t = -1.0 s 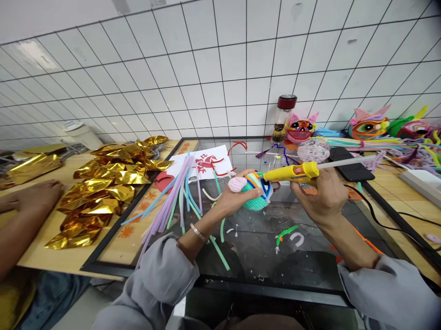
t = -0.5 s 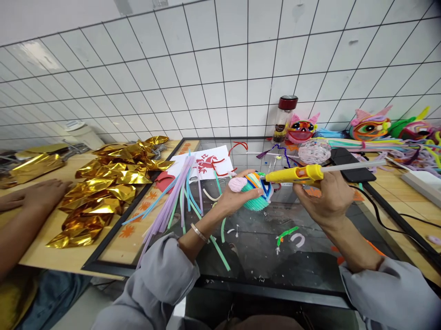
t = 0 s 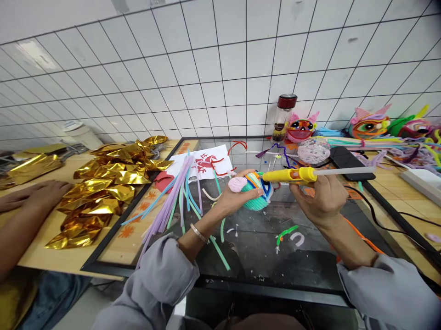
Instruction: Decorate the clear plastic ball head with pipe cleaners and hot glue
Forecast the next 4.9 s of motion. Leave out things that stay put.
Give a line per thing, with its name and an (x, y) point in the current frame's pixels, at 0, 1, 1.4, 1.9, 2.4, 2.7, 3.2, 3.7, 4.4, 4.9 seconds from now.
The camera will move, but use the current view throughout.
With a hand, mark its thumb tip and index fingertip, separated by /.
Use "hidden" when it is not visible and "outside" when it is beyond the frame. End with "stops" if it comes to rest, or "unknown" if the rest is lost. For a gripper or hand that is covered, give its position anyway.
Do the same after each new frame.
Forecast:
yellow hot glue gun: (296, 175) (296, 171) (297, 171) (296, 169) (299, 169) (298, 169) (308, 162) (310, 176) (320, 191) (320, 191)
left hand: (262, 192)/(256, 172) (262, 193)/(256, 172) (263, 193)/(256, 172) (262, 194)/(257, 173) (262, 194)/(256, 173) (262, 195)/(256, 173) (262, 195)/(256, 173) (260, 200)/(257, 175) stops
right hand: (293, 178)/(304, 178) (300, 178)/(301, 169) (301, 177)/(301, 168) (304, 177)/(301, 167) (305, 177)/(304, 170) (305, 176)/(303, 172) (304, 174)/(321, 182) (306, 184)/(316, 185) (274, 174)/(267, 176) (272, 185)/(263, 184)

